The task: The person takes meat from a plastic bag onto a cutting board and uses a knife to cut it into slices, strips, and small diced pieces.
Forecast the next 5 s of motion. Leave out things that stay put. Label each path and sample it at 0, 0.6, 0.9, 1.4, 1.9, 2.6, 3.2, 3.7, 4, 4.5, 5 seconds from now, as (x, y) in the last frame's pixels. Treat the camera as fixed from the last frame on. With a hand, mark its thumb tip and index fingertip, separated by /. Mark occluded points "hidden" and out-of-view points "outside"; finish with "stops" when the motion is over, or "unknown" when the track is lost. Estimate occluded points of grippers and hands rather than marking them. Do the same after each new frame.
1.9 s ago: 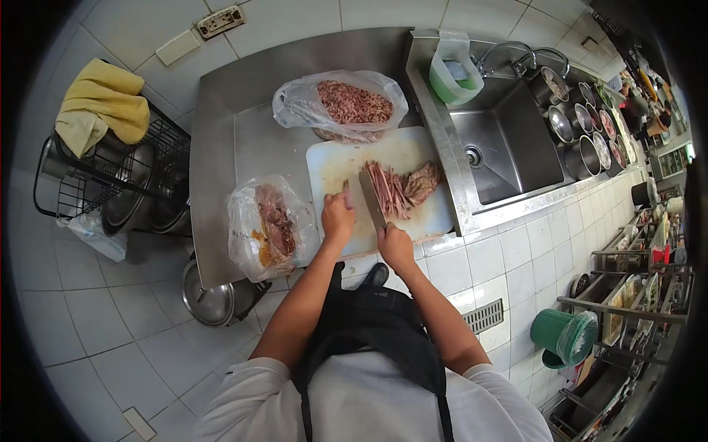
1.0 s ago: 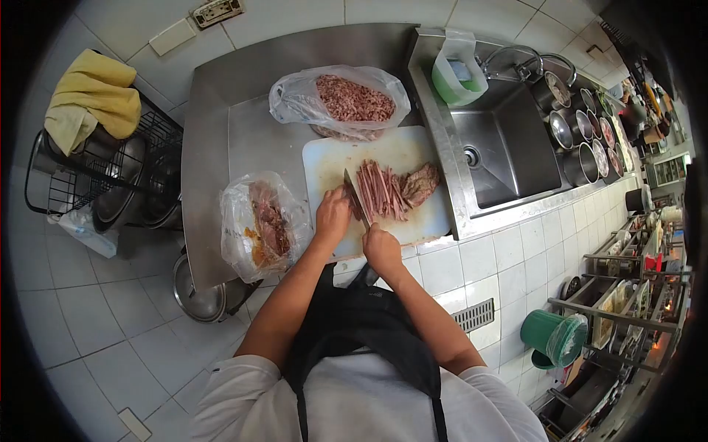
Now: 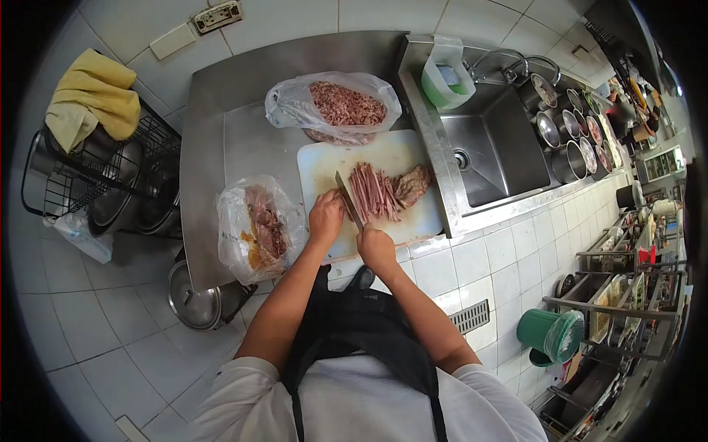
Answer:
kitchen knife: (351, 204) (351, 202) (352, 201) (347, 190) (361, 205) (436, 246) (424, 236) (416, 233) (417, 234) (415, 217) (398, 230)
bunch of meat strips: (374, 193) (374, 193) (374, 193) (374, 193) (374, 193) (371, 190) (375, 191) (375, 189) (375, 185) (361, 193) (359, 198)
left hand: (341, 208)/(342, 195) (342, 208)/(343, 195) (341, 207)/(344, 195) (340, 207)/(342, 198) (347, 206)/(347, 192) (418, 200)/(411, 173) (382, 190)/(355, 176) (399, 191)/(369, 171) (387, 198)/(374, 170) (356, 205)/(371, 180) (355, 216)/(363, 181)
right hand: (361, 231)/(368, 235) (363, 232)/(368, 236) (360, 231)/(367, 235) (353, 218)/(360, 223) (372, 233)/(379, 237) (433, 273)/(435, 280) (429, 265)/(433, 272) (419, 260)/(422, 267) (420, 263)/(424, 269) (415, 244)/(419, 251) (407, 262)/(413, 266)

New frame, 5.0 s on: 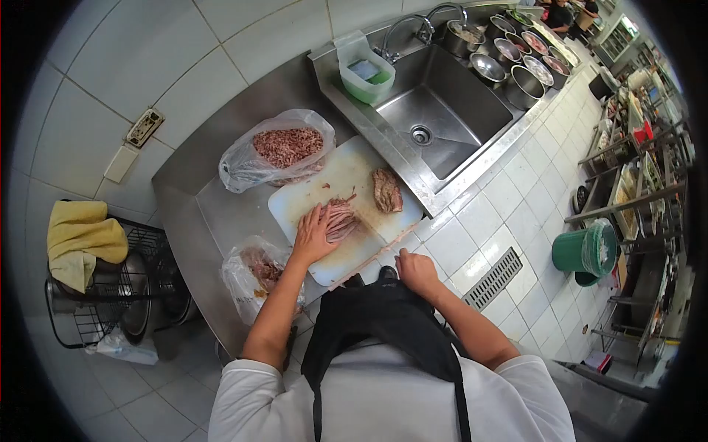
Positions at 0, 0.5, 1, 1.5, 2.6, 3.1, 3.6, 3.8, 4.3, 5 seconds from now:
kitchen knife: (377, 235) (392, 226) (392, 231) (374, 223) (343, 212) (354, 210) (351, 208) (352, 210) (349, 217) (350, 210)
left hand: (336, 239)/(328, 207) (353, 194)/(352, 189) (330, 235)/(320, 204) (328, 233)/(324, 201) (339, 229)/(330, 201) (344, 227)/(331, 200) (340, 228)/(331, 197) (340, 228)/(330, 198) (345, 223)/(332, 201) (345, 224)/(335, 201)
right hand: (397, 259)/(405, 260) (400, 252)/(407, 257) (402, 259)/(409, 263) (386, 248)/(394, 251) (359, 236)/(363, 238) (365, 238)/(373, 242) (366, 231)/(374, 230) (367, 234)/(376, 235) (360, 244)/(367, 246) (362, 234)/(369, 235)

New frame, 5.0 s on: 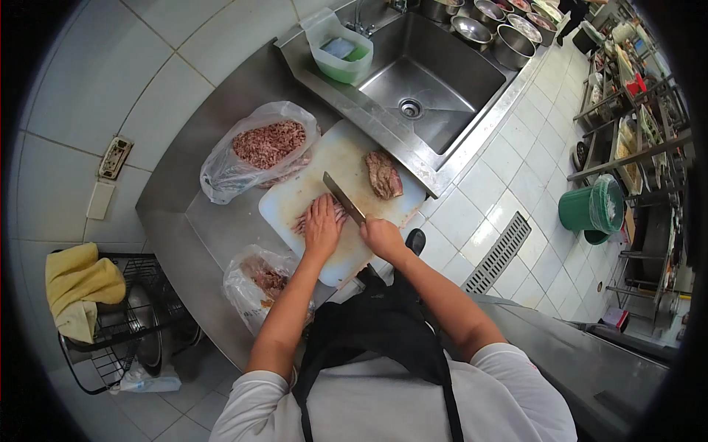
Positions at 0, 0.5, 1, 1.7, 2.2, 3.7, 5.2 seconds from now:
kitchen knife: (346, 202) (341, 208) (330, 199) (336, 203) (339, 209) stops
right hand: (363, 226)/(371, 227) (361, 237)/(368, 237) (348, 225)/(354, 225) (354, 230)/(362, 230) (358, 237)/(366, 237) stops

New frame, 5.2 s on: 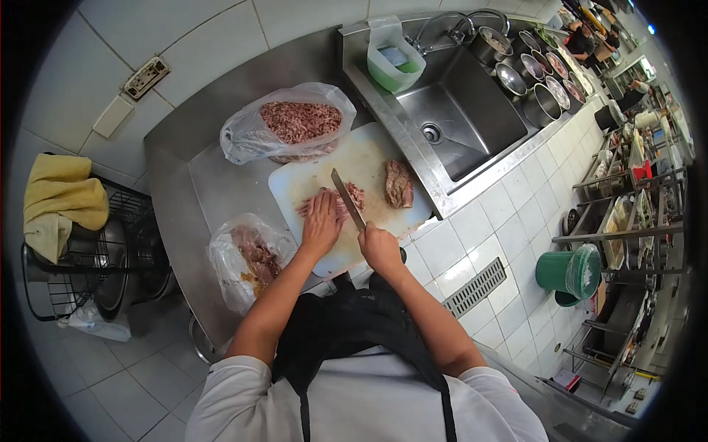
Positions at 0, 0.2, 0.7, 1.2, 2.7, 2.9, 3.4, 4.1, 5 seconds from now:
kitchen knife: (350, 203) (349, 206) (339, 188) (353, 203) (350, 211) (352, 209) (347, 209) (336, 189) (344, 203)
right hand: (363, 233)/(370, 235) (364, 235)/(370, 238) (348, 218)/(355, 220) (367, 230)/(373, 230) (362, 237)/(369, 235) (364, 234)/(372, 232) (363, 237)/(368, 237) (348, 217)/(353, 214) (361, 233)/(366, 234)

